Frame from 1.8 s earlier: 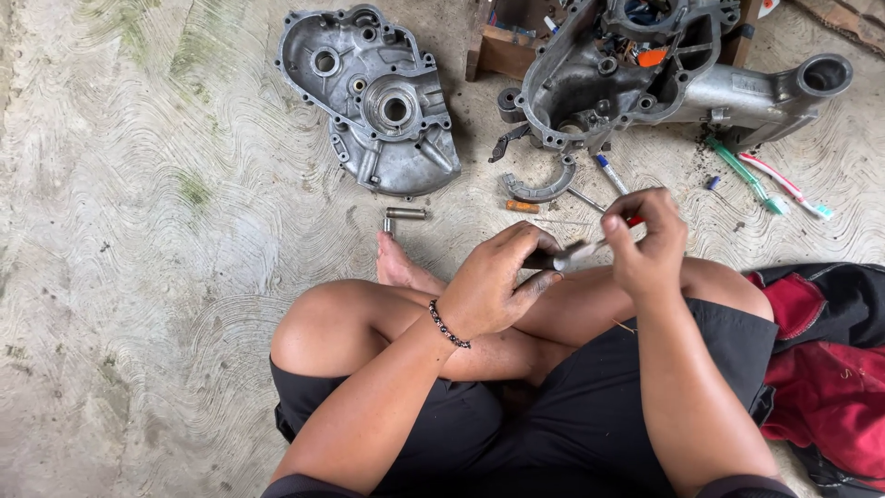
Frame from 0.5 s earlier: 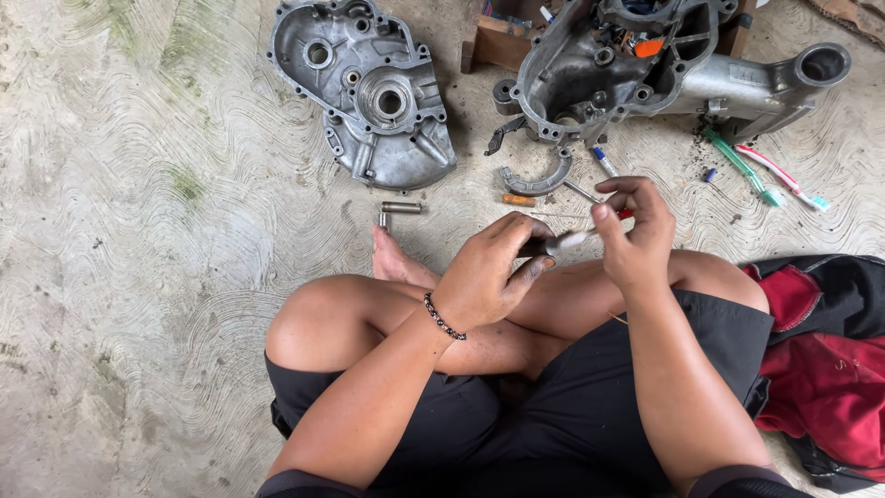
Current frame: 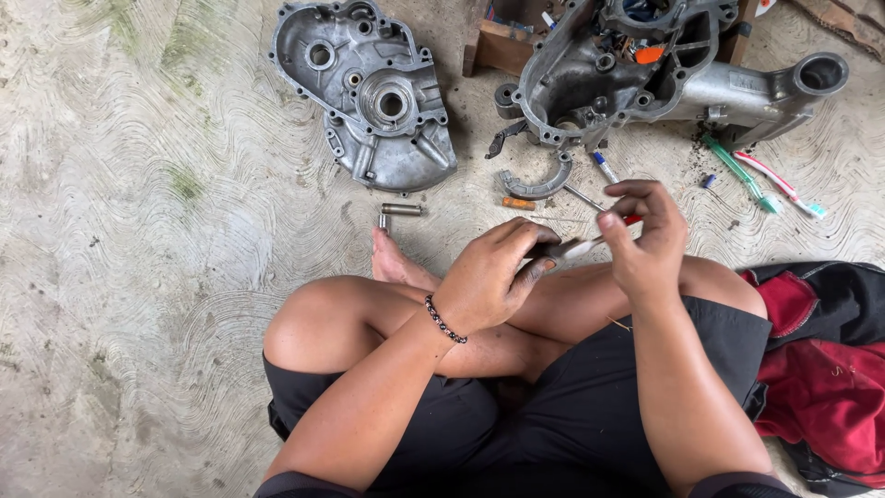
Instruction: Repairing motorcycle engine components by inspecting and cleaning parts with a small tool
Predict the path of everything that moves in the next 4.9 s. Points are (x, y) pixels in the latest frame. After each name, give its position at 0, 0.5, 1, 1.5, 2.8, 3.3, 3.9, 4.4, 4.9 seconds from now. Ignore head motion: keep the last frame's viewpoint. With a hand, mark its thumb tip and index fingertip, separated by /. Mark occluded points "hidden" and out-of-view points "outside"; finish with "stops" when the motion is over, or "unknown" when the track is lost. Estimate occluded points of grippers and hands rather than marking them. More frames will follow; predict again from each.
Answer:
small red-handled scraper blade: (599, 239) (612, 221) (592, 246) (604, 237) (595, 241) (591, 241) (585, 249) (601, 244) (583, 255)
right hand: (599, 210)/(609, 189) (606, 203)/(615, 185) (597, 215)/(598, 196) (599, 210)/(604, 192) (592, 216)/(594, 199) (585, 221)/(590, 200) (583, 225)/(587, 203) (604, 217)/(596, 201) (582, 228)/(582, 207)

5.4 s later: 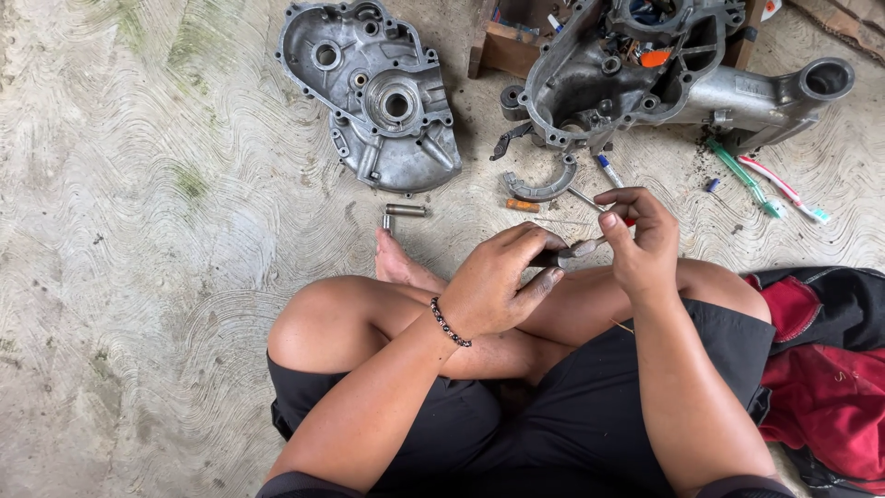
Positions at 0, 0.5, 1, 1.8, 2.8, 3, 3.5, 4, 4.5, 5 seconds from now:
small red-handled scraper blade: (602, 239) (588, 256) (600, 238) (586, 262) (583, 265) (602, 244) (592, 257) (605, 245) (603, 243) (593, 256)
right hand: (599, 219)/(594, 202) (590, 231)/(586, 210) (599, 221)/(593, 205) (587, 236)/(587, 213) (583, 243)/(586, 217) (596, 227)/(596, 205) (586, 240)/(588, 215) (601, 221)/(601, 200) (595, 231)/(597, 205) (591, 231)/(594, 206)

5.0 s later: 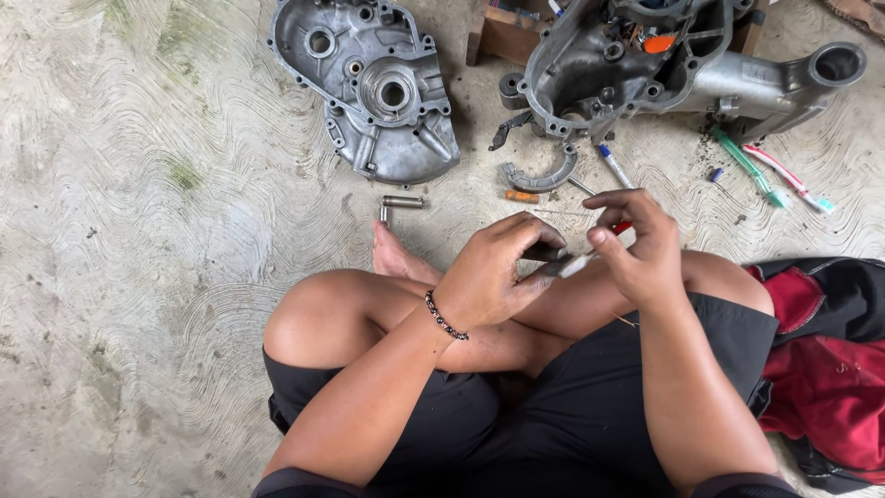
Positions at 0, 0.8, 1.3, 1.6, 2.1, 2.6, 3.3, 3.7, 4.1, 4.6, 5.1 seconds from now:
small red-handled scraper blade: (595, 250) (609, 231) (591, 251) (593, 249) (605, 233) (600, 235) (604, 232) (597, 246) (599, 243) (600, 244) (606, 231)

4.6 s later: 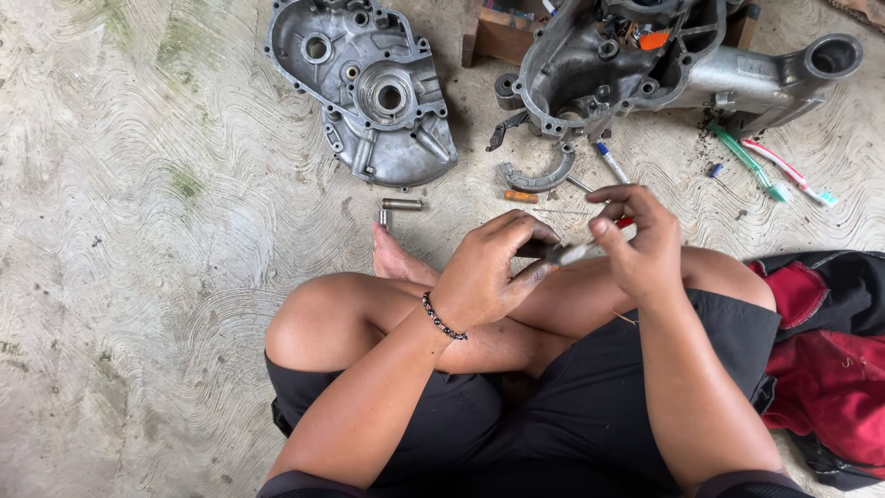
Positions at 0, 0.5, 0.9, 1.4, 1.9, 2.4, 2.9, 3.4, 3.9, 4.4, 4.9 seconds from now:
small red-handled scraper blade: (596, 242) (602, 230) (598, 239) (599, 229) (589, 247) (604, 232) (600, 234) (592, 246) (606, 226) (591, 247) (604, 239)

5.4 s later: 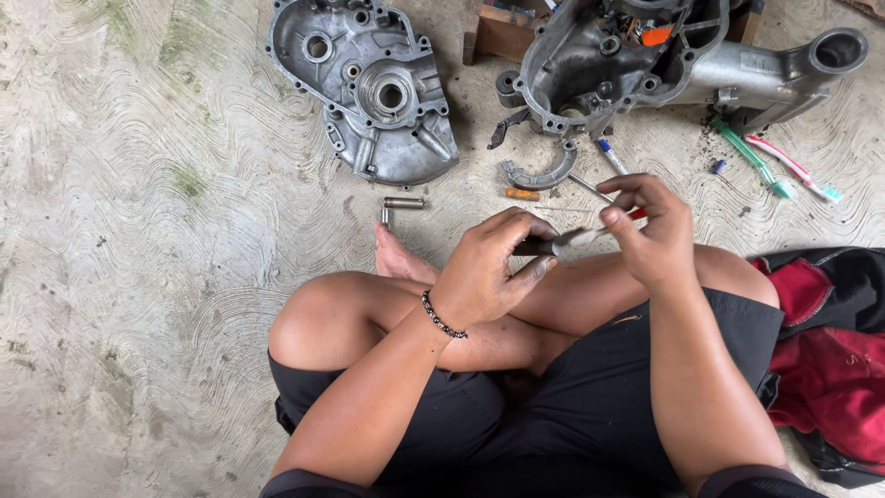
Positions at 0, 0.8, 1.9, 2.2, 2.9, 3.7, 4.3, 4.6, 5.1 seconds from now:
small red-handled scraper blade: (606, 230) (592, 249) (613, 225) (613, 223) (616, 225) (599, 245) (593, 253) (585, 261) (615, 230)
right hand: (596, 221)/(596, 193) (592, 234)/(596, 197) (603, 223)/(606, 187) (605, 205)/(610, 195) (630, 193)/(621, 216) (612, 217)/(608, 240) (600, 228)/(609, 239) (589, 243)/(605, 239) (607, 228)/(615, 226)

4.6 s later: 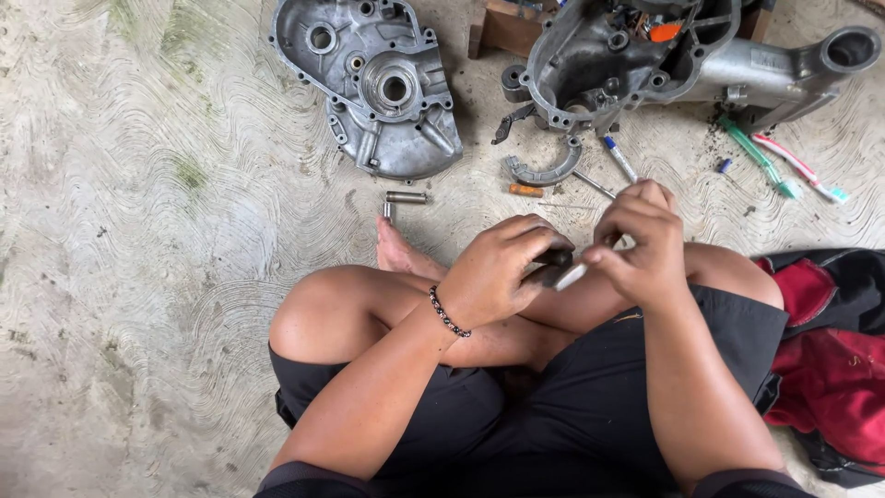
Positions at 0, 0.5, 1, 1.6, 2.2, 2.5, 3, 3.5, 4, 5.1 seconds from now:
small red-handled scraper blade: (589, 261) (620, 231) (592, 257) (600, 248) (607, 245) (589, 265) (610, 246) (594, 257) (601, 254) (564, 247)
short dark metal shaft: (552, 257) (554, 257) (553, 255) (551, 256) (554, 258) (554, 258) (552, 258) (552, 257) (549, 257) (531, 246)
left hand: (564, 269)/(565, 251) (566, 268)/(569, 249) (562, 266)/(566, 248) (561, 268)/(566, 250) (566, 271)/(571, 253) (566, 270)/(570, 254) (571, 269)/(570, 252) (566, 266)/(570, 252) (572, 270)/(577, 242) (538, 253)/(552, 240)
right hand: (593, 243)/(609, 240) (612, 228)/(620, 227) (595, 248)/(608, 238) (593, 246)/(606, 234) (595, 253)/(608, 239) (586, 269)/(600, 251) (605, 246)/(612, 236) (590, 259)/(604, 245) (601, 245)/(610, 238) (724, 205)/(725, 181)

